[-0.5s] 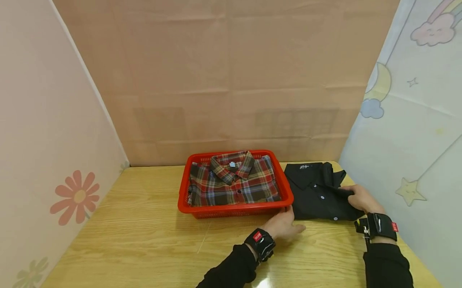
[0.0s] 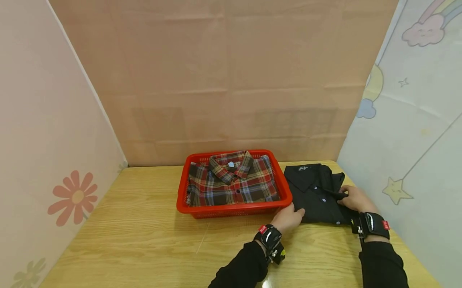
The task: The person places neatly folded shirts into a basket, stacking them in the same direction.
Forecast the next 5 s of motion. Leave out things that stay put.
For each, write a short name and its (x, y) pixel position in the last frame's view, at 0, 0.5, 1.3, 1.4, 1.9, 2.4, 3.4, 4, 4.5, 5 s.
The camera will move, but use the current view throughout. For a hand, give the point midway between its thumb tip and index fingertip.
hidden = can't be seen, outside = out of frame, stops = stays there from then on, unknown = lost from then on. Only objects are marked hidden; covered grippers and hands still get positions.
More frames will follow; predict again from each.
folded black button-up shirt: (320, 196) (323, 196) (325, 185) (325, 184) (332, 173) (337, 167) (309, 163) (274, 169) (250, 173) (237, 174)
left hand: (305, 206) (309, 209) (319, 209) (321, 209) (327, 203) (323, 192) (287, 173) (250, 174) (227, 173) (214, 175)

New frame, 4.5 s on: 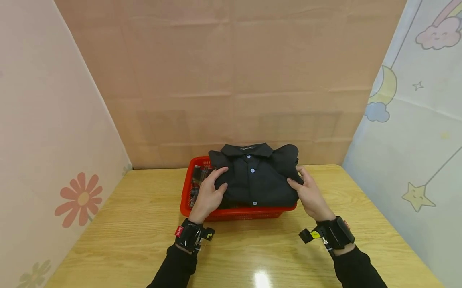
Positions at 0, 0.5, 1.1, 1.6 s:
folded black button-up shirt: (256, 177) (242, 178) (241, 179) (239, 179)
left hand: (232, 177) (219, 178) (213, 184) (209, 188)
right hand: (294, 176) (280, 174) (278, 174) (281, 166)

